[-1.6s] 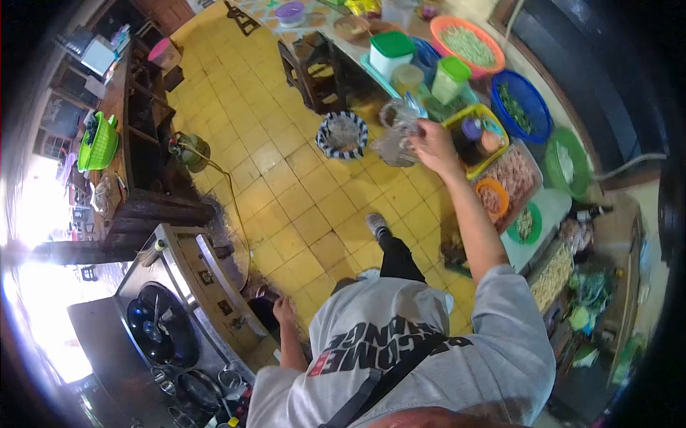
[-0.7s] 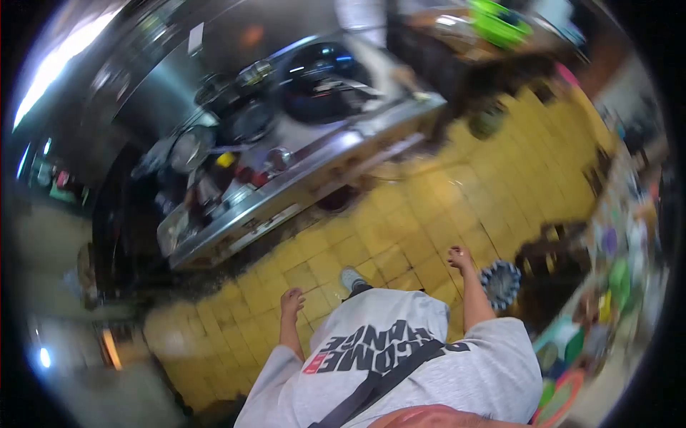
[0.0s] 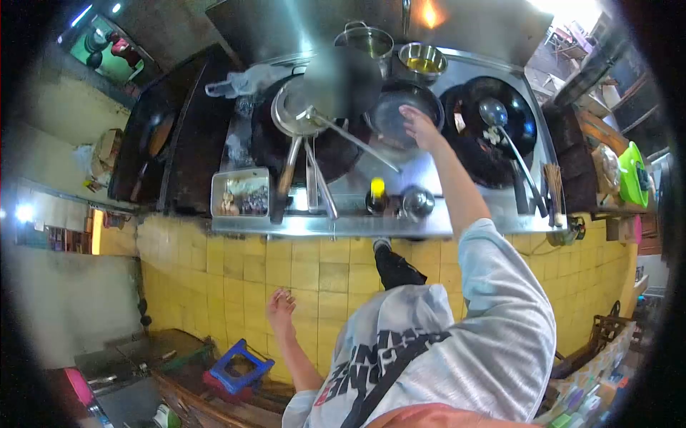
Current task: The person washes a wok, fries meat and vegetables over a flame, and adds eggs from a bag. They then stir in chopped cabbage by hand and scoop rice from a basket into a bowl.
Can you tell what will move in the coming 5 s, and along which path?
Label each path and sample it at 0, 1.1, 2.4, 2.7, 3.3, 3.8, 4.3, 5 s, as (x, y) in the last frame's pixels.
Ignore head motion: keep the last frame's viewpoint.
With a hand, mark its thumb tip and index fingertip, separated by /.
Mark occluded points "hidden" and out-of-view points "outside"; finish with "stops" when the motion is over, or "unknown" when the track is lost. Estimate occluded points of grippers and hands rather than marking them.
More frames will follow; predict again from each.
left hand: (282, 295)/(282, 291) (383, 125)/(384, 125) (323, 91)/(318, 94) (230, 210)/(230, 214) (286, 344)/(286, 346) (259, 314)/(264, 311) (264, 308)/(265, 308) (262, 298)/(262, 298)
right hand: (404, 110)/(401, 112) (389, 121)/(391, 121) (410, 125)/(407, 117) (341, 105)/(342, 99) (248, 202)/(242, 200) (249, 207)/(245, 207) (268, 208)/(271, 209) (251, 200)/(246, 199)

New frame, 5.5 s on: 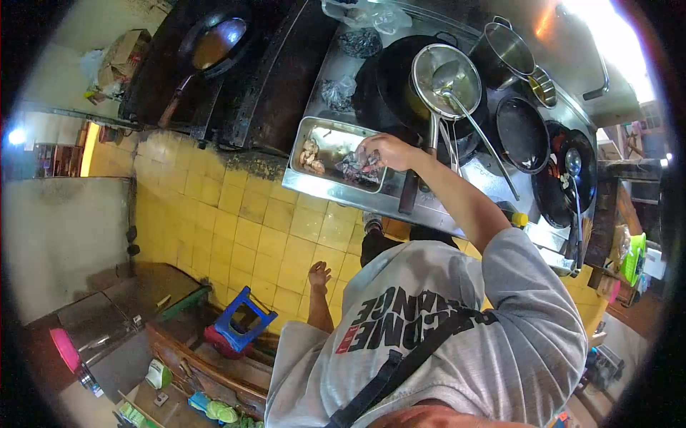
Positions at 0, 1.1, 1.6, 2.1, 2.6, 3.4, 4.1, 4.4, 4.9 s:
handful of dark meat pieces: (364, 159) (359, 164) (362, 164) (363, 158) (357, 162) (366, 152) (511, 138) (506, 139) (512, 138)
left hand: (320, 264)/(321, 261) (355, 182)/(355, 181) (355, 172)/(358, 176) (335, 182)/(339, 184) (344, 166)/(347, 168) (320, 179)/(321, 185) (336, 295)/(338, 295) (354, 324)/(352, 324) (385, 320)/(387, 321)
right hand: (364, 154)/(360, 154) (359, 152)/(355, 152) (363, 156)/(360, 155) (366, 146)/(362, 145) (358, 170)/(355, 161) (368, 138)/(360, 142) (512, 129)/(511, 129) (505, 141)/(503, 135) (521, 133)/(517, 130)

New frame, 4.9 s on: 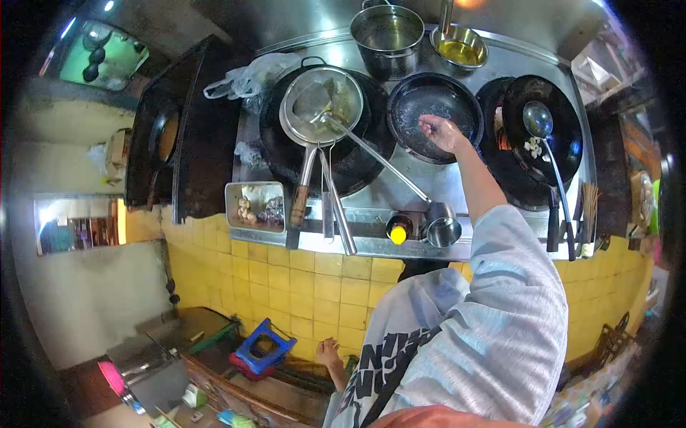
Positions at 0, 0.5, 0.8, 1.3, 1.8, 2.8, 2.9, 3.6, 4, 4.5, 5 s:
handful of dark meat pieces: (427, 127) (449, 138) (485, 143) (541, 154) (538, 146) hidden hidden hidden hidden hidden hidden
left hand: (325, 339)/(329, 340) (376, 367)/(383, 364) (385, 363)/(390, 361) (383, 340)/(387, 339) (381, 341)/(384, 340) (400, 392)/(402, 389) (401, 392)/(402, 389) (466, 410)/(468, 406) (386, 388)/(388, 385) (373, 376)/(376, 374) (325, 345)/(328, 344)
right hand: (426, 119)/(421, 118) (443, 147)/(446, 147) (481, 179)/(483, 177) (549, 149)/(541, 145) (439, 124)/(442, 117) (430, 134)/(434, 124) (430, 142)/(434, 133) (424, 168)/(430, 158) (413, 144)/(416, 136) (432, 134)/(434, 129) (420, 127)/(427, 120)

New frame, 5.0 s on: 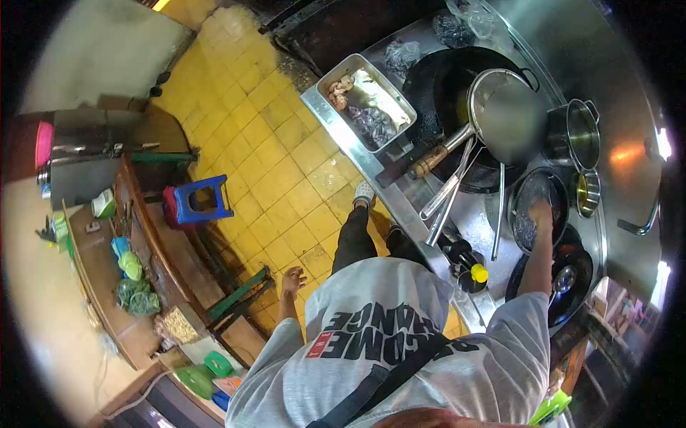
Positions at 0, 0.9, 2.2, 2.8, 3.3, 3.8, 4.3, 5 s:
small pinch of dark meat pieces: hidden hidden (375, 123) (549, 215) (540, 221) hidden hidden hidden
left hand: (299, 268)/(301, 268) (276, 225)/(280, 229) (280, 216)/(282, 219) (305, 224)/(305, 222) (331, 279)/(327, 275) (334, 298)/(338, 294) (374, 314)/(376, 309) (521, 278)/(520, 272)
right hand: (533, 201)/(539, 201) (395, 123)/(397, 123) (378, 128)/(377, 126) (554, 207)/(552, 207) (535, 219)/(535, 220) (542, 285)/(542, 283) (549, 252)/(553, 244) (530, 217)/(528, 217)

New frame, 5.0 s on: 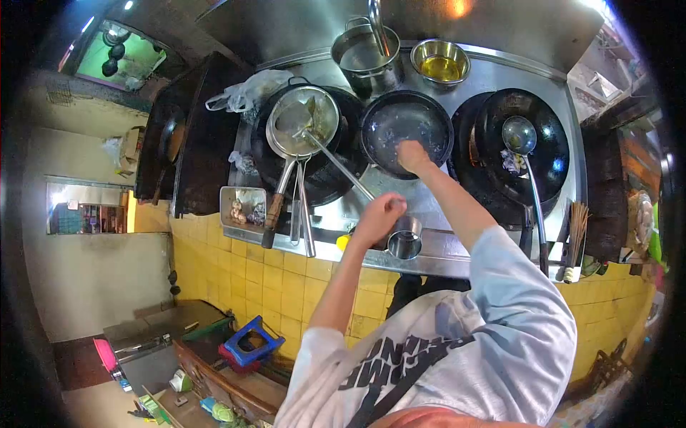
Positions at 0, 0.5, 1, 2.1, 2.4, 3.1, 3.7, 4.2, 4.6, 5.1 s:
long steel ladle with dark grip: (533, 187) (533, 187) (533, 187) (556, 131) (528, 109) (567, 206) (562, 195) stops
left hand: (403, 207)/(402, 204) (424, 159)/(420, 154) (427, 149)/(416, 158) (432, 323)/(428, 324) (415, 320)/(412, 317) (423, 299)/(425, 300) (423, 310)/(426, 312) (434, 328)/(434, 326) (433, 338)/(430, 339) (509, 311)/(510, 305)
right hand: (399, 152)/(402, 152) (554, 286)/(556, 285) (558, 265)/(562, 259) (575, 198)/(573, 203) (564, 195)/(567, 175) (598, 263)/(597, 243) (582, 261)/(586, 242) (584, 258)/(589, 238) (578, 256)/(584, 237) (577, 259)/(582, 244)

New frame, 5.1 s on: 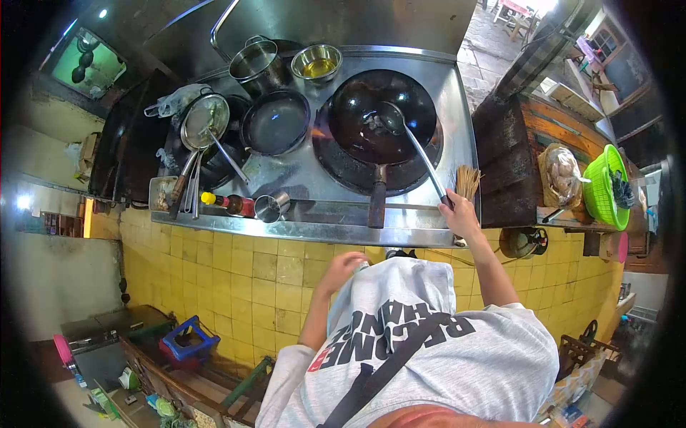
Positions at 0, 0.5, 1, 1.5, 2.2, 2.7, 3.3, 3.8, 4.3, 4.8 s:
long steel ladle with dark grip: (418, 148) (414, 149) (415, 156) (413, 160) (410, 152) (415, 156) (352, 80) (399, 143) (408, 156) (410, 156)
left hand: (361, 262)/(365, 258) (439, 283)/(439, 281) (429, 332)/(442, 325) (435, 343)/(446, 339) (430, 300)/(433, 295) (369, 243)/(370, 241) (331, 259)/(332, 256) (332, 256)/(332, 254) (337, 248)/(336, 245) (336, 252)/(336, 248)
right hand: (442, 206)/(448, 191) (440, 208)/(446, 194) (439, 210)/(443, 198) (434, 212)/(440, 200) (429, 205)/(433, 199) (432, 208)/(436, 201) (379, 135)/(381, 118) (424, 204)/(427, 184) (432, 224)/(437, 203) (427, 216)/(432, 197)

